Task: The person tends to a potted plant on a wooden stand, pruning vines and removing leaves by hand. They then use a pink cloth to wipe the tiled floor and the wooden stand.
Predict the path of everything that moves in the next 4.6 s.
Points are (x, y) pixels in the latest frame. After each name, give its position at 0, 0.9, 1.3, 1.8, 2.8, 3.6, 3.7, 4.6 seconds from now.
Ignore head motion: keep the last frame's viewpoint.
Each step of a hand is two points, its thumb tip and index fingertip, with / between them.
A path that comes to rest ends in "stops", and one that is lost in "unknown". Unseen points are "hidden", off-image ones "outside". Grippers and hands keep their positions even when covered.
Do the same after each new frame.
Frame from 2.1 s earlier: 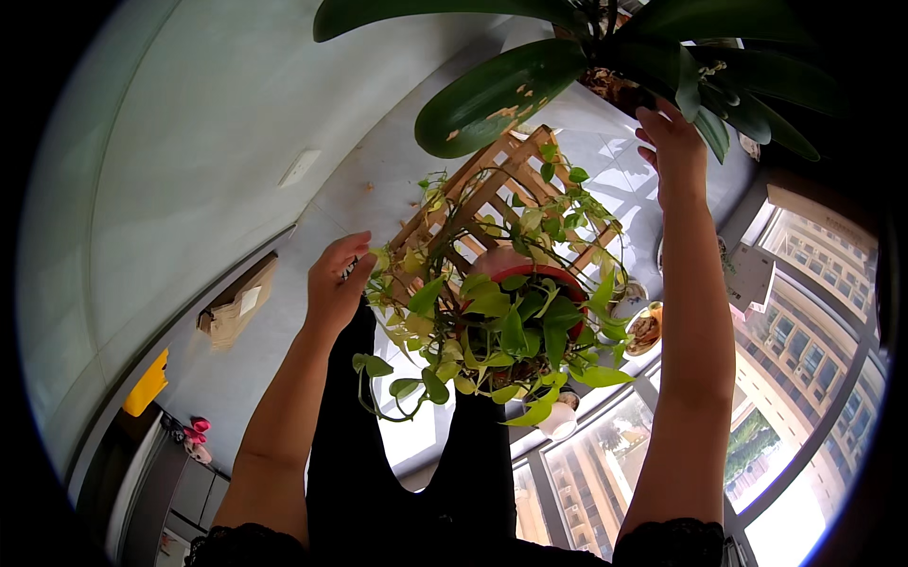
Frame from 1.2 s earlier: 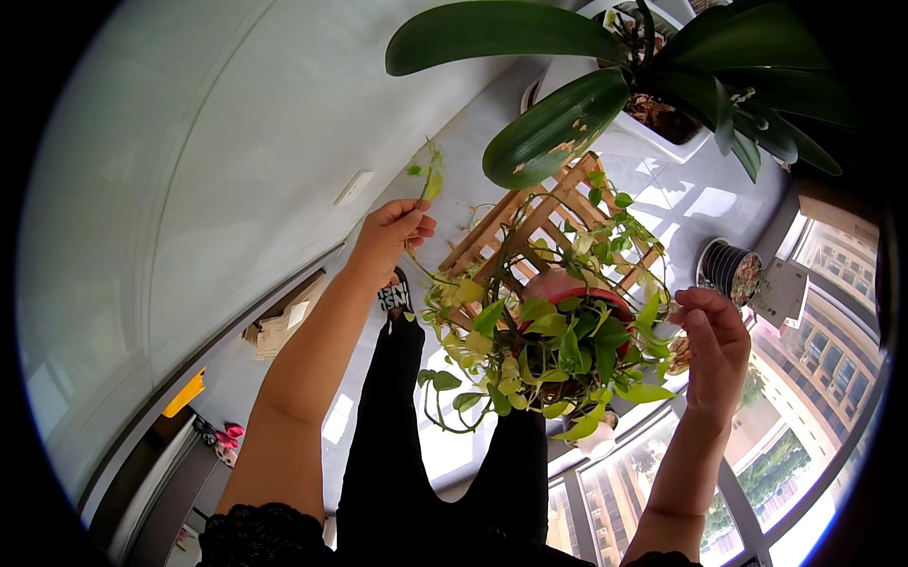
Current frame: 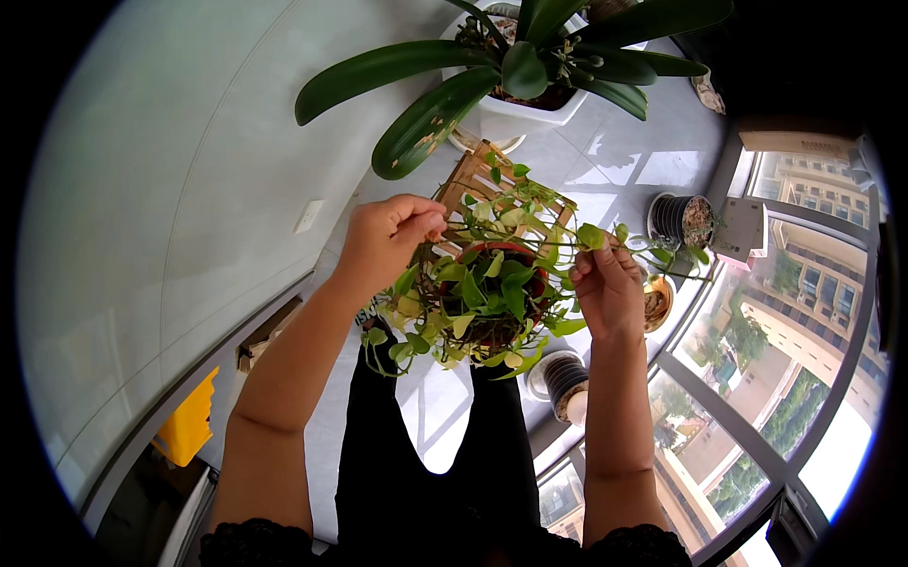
leafy pothos vine: (589, 241) (540, 198) (515, 192) (515, 192) (515, 192) (496, 207) (500, 199) (498, 185)
left hand: (435, 218)/(440, 212) (396, 212)/(400, 208) (409, 211)/(413, 207) (476, 156)/(478, 153) (445, 203)/(453, 203) (441, 192)/(435, 193) (444, 187)/(437, 189) (500, 162)/(496, 166)
right hand: (604, 238)/(594, 236) (547, 164)/(553, 177) (548, 136)/(554, 141) (496, 139)/(487, 150) (561, 97)/(569, 102) (490, 186)/(493, 186) (497, 167)/(498, 174) (498, 148)/(499, 145)

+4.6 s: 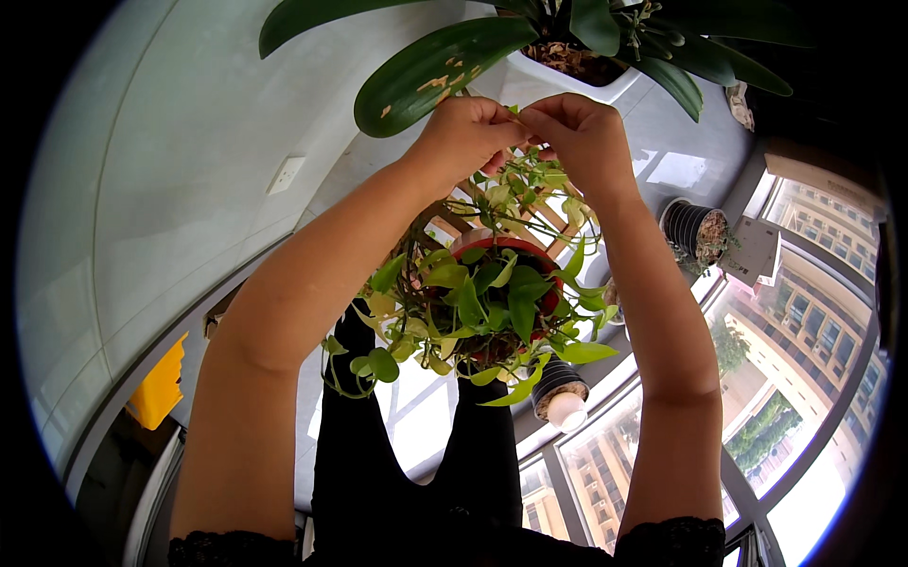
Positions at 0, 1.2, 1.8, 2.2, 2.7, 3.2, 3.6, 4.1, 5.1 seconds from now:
left hand: (528, 135)/(521, 140) (395, 224)/(396, 214) (456, 209)/(460, 193) (461, 211)/(468, 199) (500, 202)/(505, 189) (505, 192)/(508, 193) (493, 167)/(501, 157) (432, 243)/(438, 232) (394, 307)/(391, 299)
right hand: (528, 116)/(528, 114) (514, 188)/(517, 194) (516, 205)/(524, 199) (546, 148)/(545, 155) (537, 221)/(535, 207) (551, 185)/(554, 180) (590, 91)/(594, 84) (512, 230)/(505, 225) (429, 392)/(422, 379)

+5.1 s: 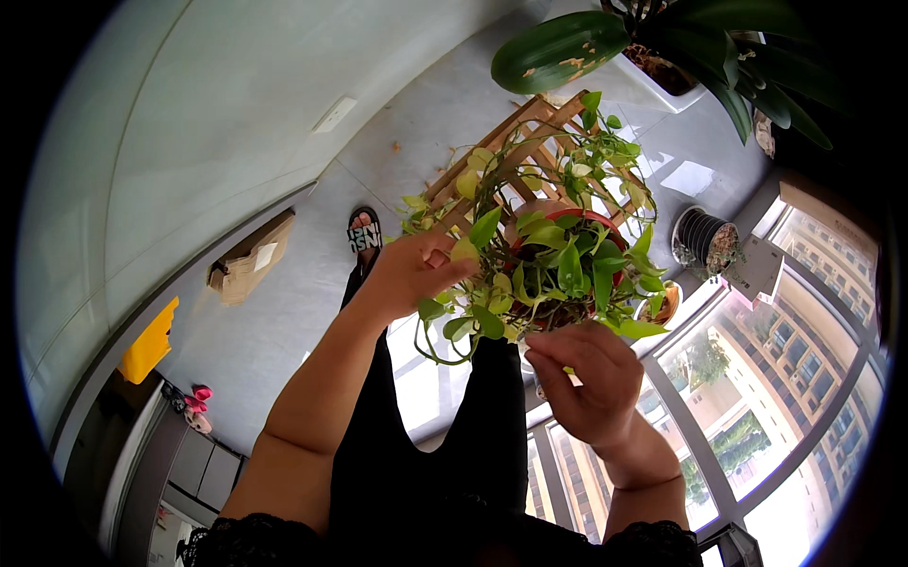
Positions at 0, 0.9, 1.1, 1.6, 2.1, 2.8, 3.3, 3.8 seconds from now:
left hand: (467, 264)/(459, 257) (431, 278)/(441, 252) (409, 244)/(414, 227) (506, 203)/(503, 189) (486, 204)/(493, 200) (486, 216)/(492, 213) (510, 226)/(511, 221) (521, 204)/(507, 198)
right hand: (533, 352)/(538, 337) (413, 386)/(415, 375) (425, 371)/(426, 362) (376, 362)/(378, 351) (386, 356)/(389, 346) (390, 358)/(392, 348) (400, 376)/(402, 365) (453, 404)/(453, 392)

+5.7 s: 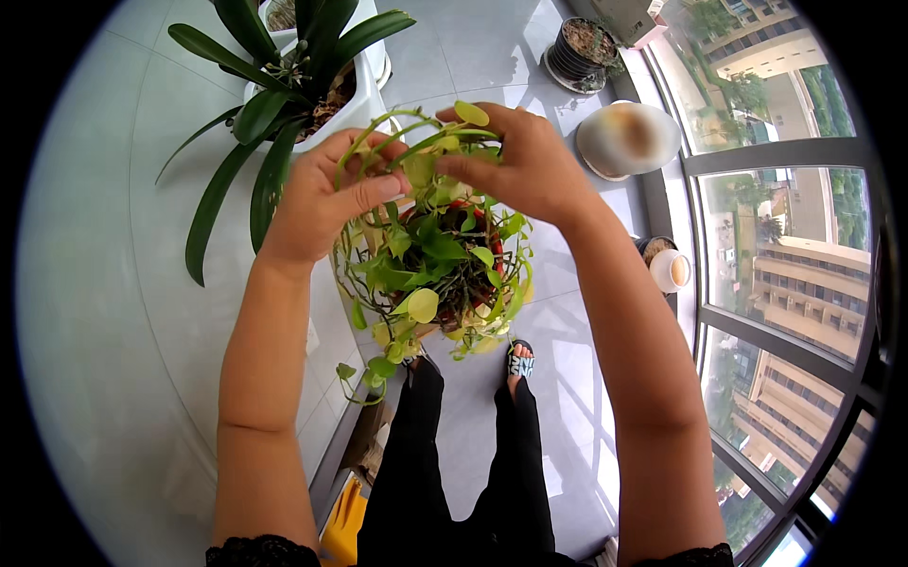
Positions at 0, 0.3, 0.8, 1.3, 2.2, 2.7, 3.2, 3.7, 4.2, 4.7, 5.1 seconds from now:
leafy pothos vine: (440, 142) (446, 124) (407, 109) (446, 174) (422, 168) (422, 168) (422, 168) hidden hidden hidden hidden
left hand: (390, 185)/(396, 145) (397, 116)/(386, 99) (340, 159)/(365, 144) (404, 175)/(403, 173) (345, 200)/(346, 195) (301, 391)/(316, 363) (395, 406)/(404, 397) (387, 328)/(379, 324) (372, 290)/(363, 291) (392, 262)/(383, 255) (388, 254)/(386, 254)
right hand: (446, 171)/(451, 118) (446, 103)/(459, 102) (418, 25)/(407, 41) (482, 152)/(495, 166) (592, 219)/(589, 219) (540, 382)/(536, 375) (516, 405)/(515, 398) (456, 346)/(456, 337) (448, 352)/(445, 346) (431, 359)/(428, 352) (442, 354)/(441, 348)

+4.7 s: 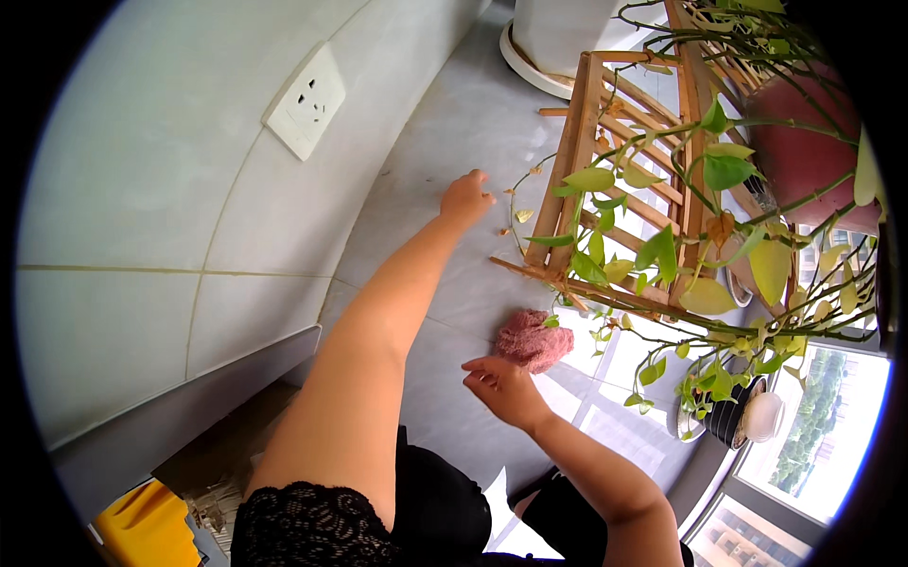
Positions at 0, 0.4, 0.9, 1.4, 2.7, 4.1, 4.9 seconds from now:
long sparse pothos vine: (519, 181) (501, 173) (453, 142) (597, 120) (586, 67) (336, 219) (354, 201)
dried brown leaf scrap: hidden hidden hidden hidden hidden (481, 124) (471, 141)
left hand: (491, 200)/(483, 184) (499, 183)/(494, 183) (444, 149)/(444, 144) (587, 116)/(581, 108) outside (213, 406)/(245, 412) (255, 384)/(285, 393)
right hand: (468, 382)/(468, 368) (494, 387)/(494, 373) (474, 377)/(470, 360) (486, 401)/(481, 386) (553, 108)/(582, 87) (559, 118)/(545, 123) (499, 135)/(483, 133)

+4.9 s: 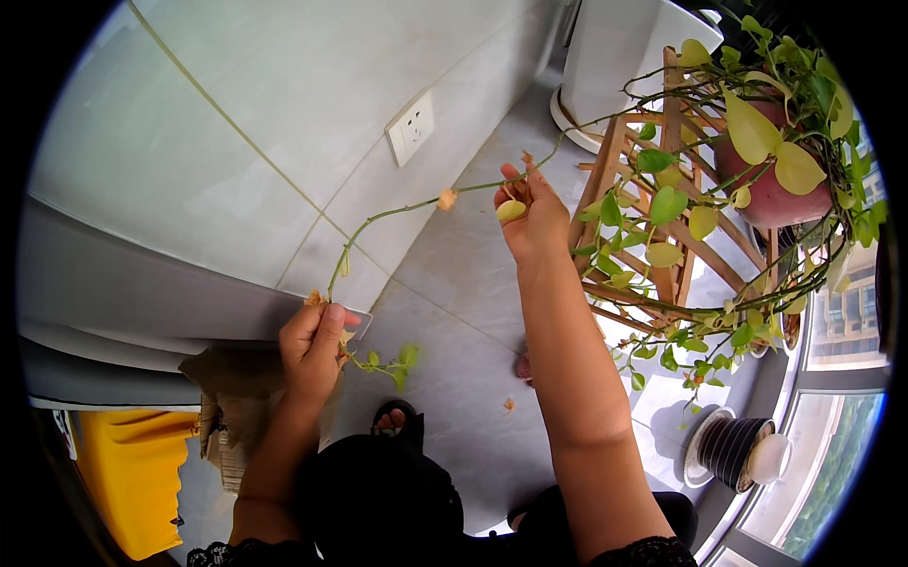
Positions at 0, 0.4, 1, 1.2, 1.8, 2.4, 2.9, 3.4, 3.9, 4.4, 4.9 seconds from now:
long sparse pothos vine: (433, 201) (441, 201) (439, 211) (446, 221) (447, 216) (455, 222) (471, 219) (513, 219) stops
small yellow leaf: (345, 265) (345, 265) (345, 265) (345, 265) (345, 265) (437, 291) (477, 294) (506, 296) (516, 338) hidden hidden
dried brown leaf scrap: (519, 177) (525, 183) (496, 179) (496, 179) (496, 179) (496, 179) (496, 179) (496, 179) (500, 185) hidden hidden
left hand: (334, 306)/(351, 325) (337, 309)/(352, 326) (360, 299)/(372, 315) (381, 307)/(388, 321) (390, 301)/(397, 320) (405, 307)/(400, 316) (425, 308)/(419, 321) (484, 211)/(480, 208) (498, 189)/(489, 189) (468, 287)/(470, 289) (447, 277)/(459, 284)
right hand: (539, 171)/(528, 170) (555, 160)/(524, 159) (512, 194)/(483, 220) (484, 202)/(452, 234) (435, 255)/(419, 268) (442, 258)/(436, 282) (438, 279)/(438, 284) (509, 286)/(507, 290) (516, 337)/(515, 339) (468, 294)/(474, 291) (445, 301)/(447, 286)

